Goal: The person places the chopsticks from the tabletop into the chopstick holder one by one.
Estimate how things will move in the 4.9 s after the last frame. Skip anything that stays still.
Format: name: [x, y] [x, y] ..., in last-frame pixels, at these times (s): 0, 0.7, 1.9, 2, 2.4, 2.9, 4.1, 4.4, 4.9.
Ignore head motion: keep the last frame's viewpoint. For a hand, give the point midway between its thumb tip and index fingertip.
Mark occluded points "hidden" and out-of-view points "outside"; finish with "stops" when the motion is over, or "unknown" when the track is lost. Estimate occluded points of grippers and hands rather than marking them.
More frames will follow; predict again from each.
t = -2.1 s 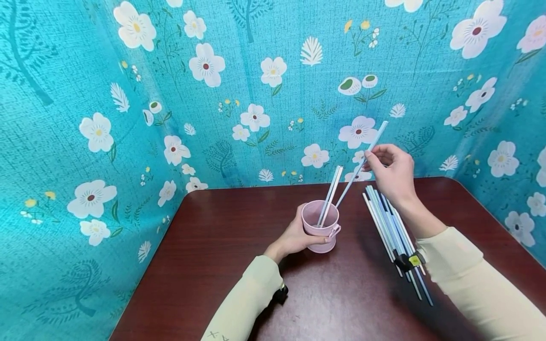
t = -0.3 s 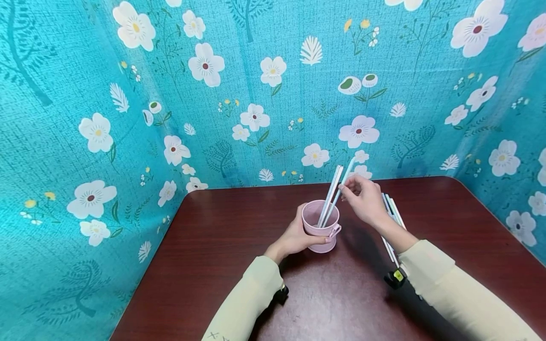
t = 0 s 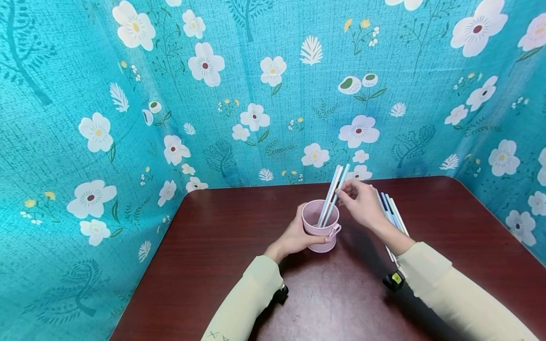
right hand: [343, 192] [342, 194] [368, 196] [369, 199] [373, 206] [375, 211] [372, 218] stops

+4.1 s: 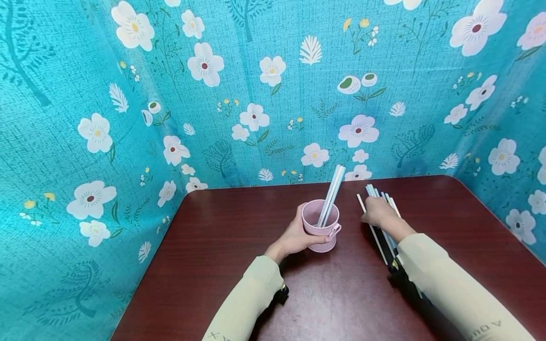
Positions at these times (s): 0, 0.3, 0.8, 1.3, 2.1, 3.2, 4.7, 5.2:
white chopstick: [372, 229] [372, 229] [368, 229] [365, 220] [365, 183] [366, 161] [358, 171] [347, 183]
right hand: [371, 218] [369, 220] [370, 221] [366, 210] [369, 174] [370, 158] [363, 166] [354, 176]

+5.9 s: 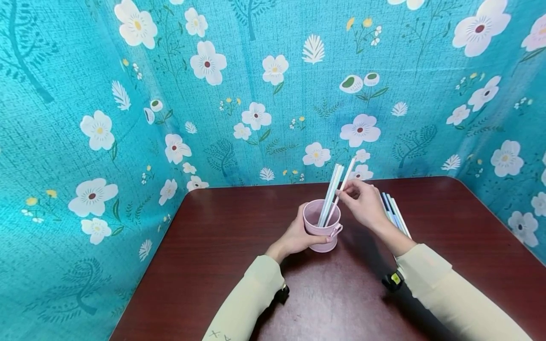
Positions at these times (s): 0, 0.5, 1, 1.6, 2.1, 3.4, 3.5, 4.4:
right hand: [344, 192] [341, 200] [339, 201] [346, 191] [365, 190] [381, 216] [380, 216] [378, 221]

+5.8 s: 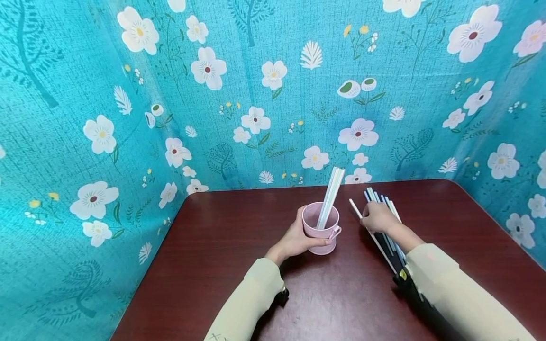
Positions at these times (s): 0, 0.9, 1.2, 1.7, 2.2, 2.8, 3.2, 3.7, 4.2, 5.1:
pale pink chopstick: [373, 236] [367, 206] [365, 190] [371, 168] [367, 167] [353, 182] [348, 188] [341, 194] [338, 196] [336, 199]
right hand: [370, 223] [370, 190] [372, 176] [380, 158] [377, 157] [364, 172] [356, 178] [349, 187] [344, 192] [341, 197]

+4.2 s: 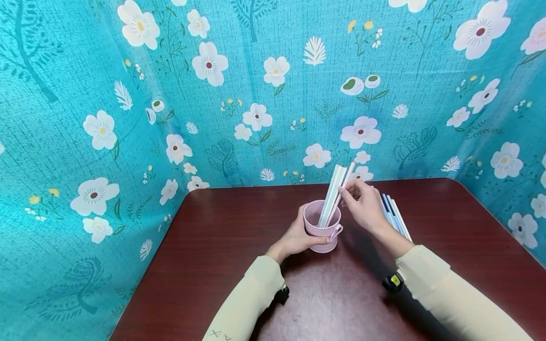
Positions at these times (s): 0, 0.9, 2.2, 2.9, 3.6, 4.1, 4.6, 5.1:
periwinkle blue chopstick: [380, 223] [380, 223] [380, 223] [379, 222] [375, 225] [375, 231] [374, 235] [373, 229]
right hand: [347, 190] [343, 196] [372, 191] [378, 209] [376, 216] [373, 224] [373, 223] [372, 220]

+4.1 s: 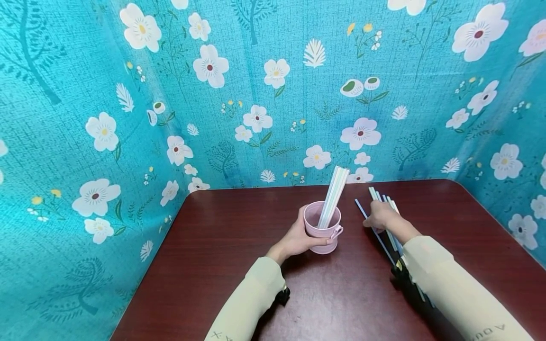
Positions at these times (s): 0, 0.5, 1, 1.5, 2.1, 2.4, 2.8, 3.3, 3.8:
periwinkle blue chopstick: [375, 232] [374, 236] [373, 230] [371, 216] [371, 186] [370, 180] [371, 170] [367, 168] [358, 177]
right hand: [373, 225] [373, 224] [372, 221] [374, 208] [376, 179] [376, 172] [377, 163] [373, 163] [365, 172]

